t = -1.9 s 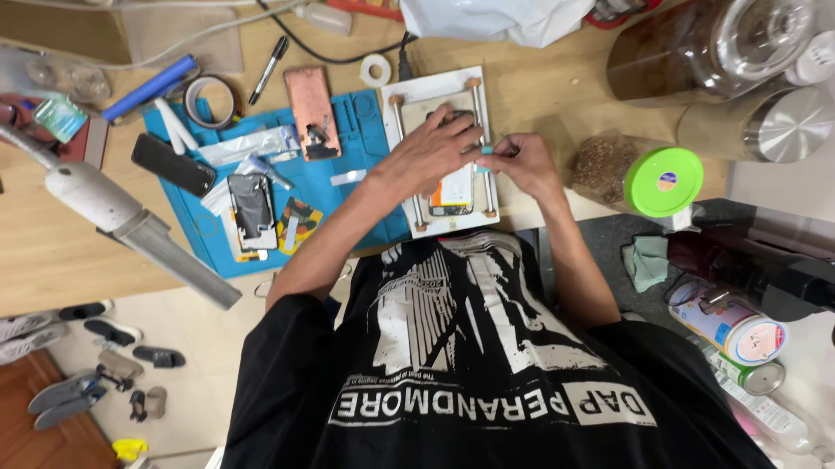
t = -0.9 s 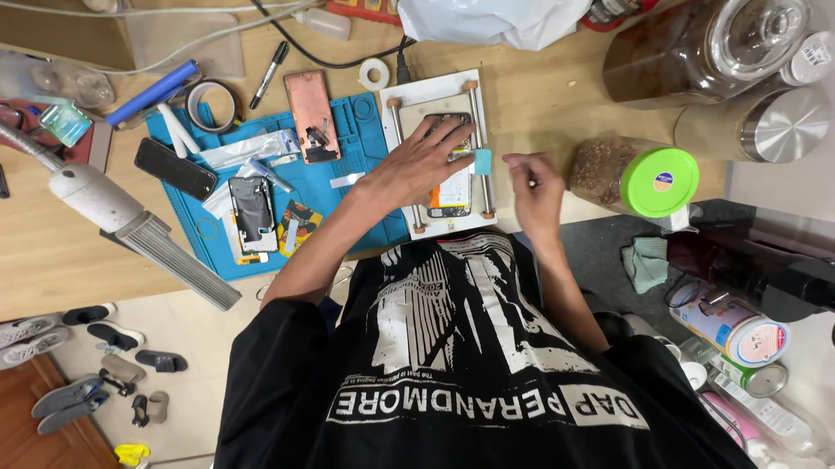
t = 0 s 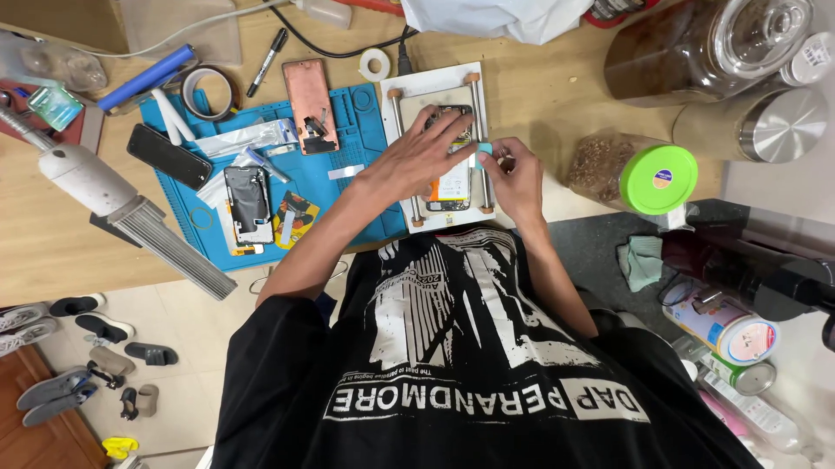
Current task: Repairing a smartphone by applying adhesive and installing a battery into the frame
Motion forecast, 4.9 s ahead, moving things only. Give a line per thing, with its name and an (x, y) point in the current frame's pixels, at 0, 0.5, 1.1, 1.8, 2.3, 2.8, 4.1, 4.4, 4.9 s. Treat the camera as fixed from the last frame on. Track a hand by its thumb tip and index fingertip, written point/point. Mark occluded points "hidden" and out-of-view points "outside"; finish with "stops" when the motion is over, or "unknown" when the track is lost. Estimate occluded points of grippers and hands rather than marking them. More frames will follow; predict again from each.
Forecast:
small teal pry card: (484, 152) (488, 178) (481, 182) (478, 183) (478, 179) (476, 178) (481, 174) stops
thin metal tweezers: (502, 160) (504, 186) (494, 187) (489, 191) (483, 188) (479, 187) (500, 178) stops
left hand: (429, 200)/(470, 150) (432, 206)/(464, 142) (432, 212)/(461, 137) (432, 213)/(457, 136) (433, 213)/(457, 137) (432, 213)/(458, 135) (430, 213)/(451, 139) (430, 210)/(461, 160) (434, 204)/(473, 169)
right hand: (485, 154)/(490, 151) (488, 181)/(491, 184) (483, 187)/(486, 191) (478, 187)/(484, 193) (478, 187)/(481, 186) (478, 185)/(480, 186) (476, 178)/(494, 179) (475, 176)/(493, 176) (478, 182)/(489, 183)

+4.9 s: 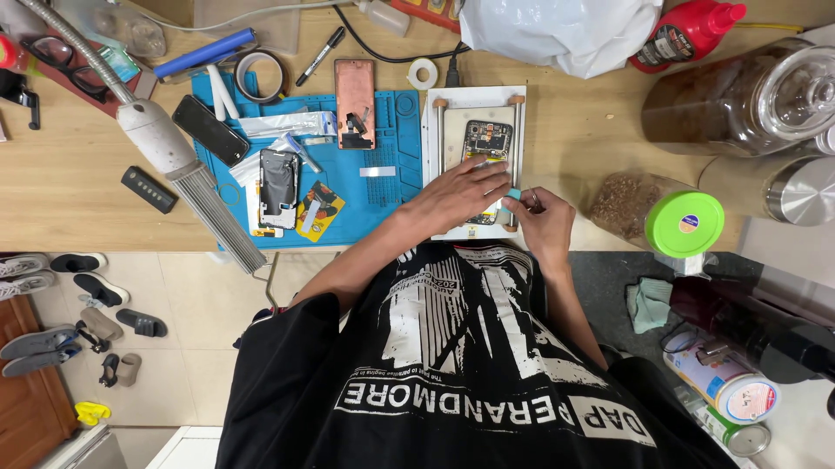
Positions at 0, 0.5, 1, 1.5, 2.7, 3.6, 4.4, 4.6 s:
black phone inner panel: (278, 188) (278, 188) (278, 188) (278, 188) (254, 179) (237, 184) stops
left hand: (460, 215)/(504, 187) (456, 217)/(498, 186) (467, 200)/(501, 184) (458, 217)/(502, 189) (270, 204)/(234, 173) (351, 184)/(349, 175) (381, 180)/(385, 170) (380, 176)/(383, 170)

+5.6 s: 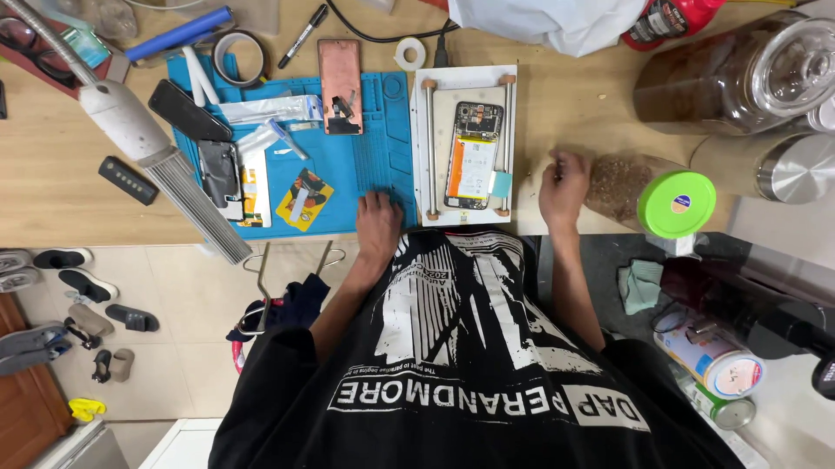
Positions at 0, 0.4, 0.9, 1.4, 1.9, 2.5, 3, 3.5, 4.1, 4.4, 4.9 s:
small strip, white with orange and dark reverse: hidden hidden hidden (507, 216) (519, 155) (516, 159) (515, 160) (518, 152) stops
left hand: (394, 208)/(385, 201) (383, 213)/(388, 202) (375, 207)/(380, 198) (479, 220)/(494, 197) (454, 169)/(444, 146) (460, 167)/(454, 149) (465, 204)/(471, 133) (465, 210)/(474, 130) (468, 210)/(485, 131) stops
right hand: (553, 166)/(556, 157) (538, 166)/(538, 158) (540, 164)/(544, 155) (476, 210)/(473, 206) (524, 161)/(529, 150) (521, 159)/(522, 152) (507, 161)/(505, 152) (504, 153)/(499, 146) (502, 150)/(496, 146) (501, 154)/(496, 151) (501, 150)/(494, 144)

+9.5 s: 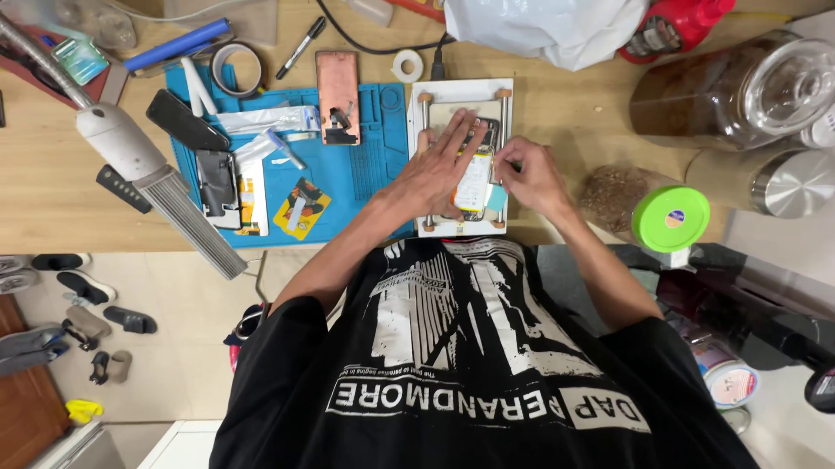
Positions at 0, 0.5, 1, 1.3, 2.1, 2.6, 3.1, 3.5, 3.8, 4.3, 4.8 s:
small strip, white with orange and dark reverse: (509, 165) (512, 164) (511, 160) (512, 163) (509, 171) (510, 166) (511, 169) (523, 154) (557, 170) (565, 111) (565, 111)
right hand: (502, 163)/(492, 164) (504, 166)/(498, 166) (501, 166)/(495, 162) (501, 169)/(496, 164) (499, 169)/(494, 168) (499, 164)/(492, 164) (496, 166)/(490, 169) (512, 157)/(503, 157) (554, 163)/(549, 161) (559, 158)/(555, 152) (500, 201)/(508, 190)

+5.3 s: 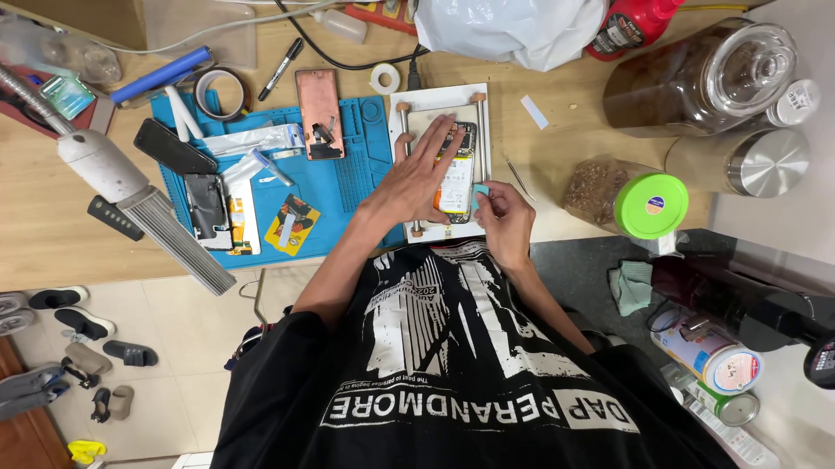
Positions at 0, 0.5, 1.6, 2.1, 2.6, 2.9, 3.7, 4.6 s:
small teal pry card: (479, 195) (481, 194) (477, 194) (477, 193) (478, 193) (477, 193) (479, 190) (500, 180)
left hand: (445, 224)/(464, 132) (444, 224)/(464, 132) (445, 224)/(465, 130) (446, 226)/(466, 132) (448, 224)/(466, 130) (447, 227)/(462, 130) (447, 216)/(426, 155) (467, 220)/(423, 178)
right hand: (481, 196)/(484, 184) (480, 193)/(484, 190) (476, 193)/(477, 195) (476, 190)/(469, 189) (480, 189)/(471, 187) (480, 188)/(471, 185) (476, 188)/(477, 189) (505, 179)/(509, 173)

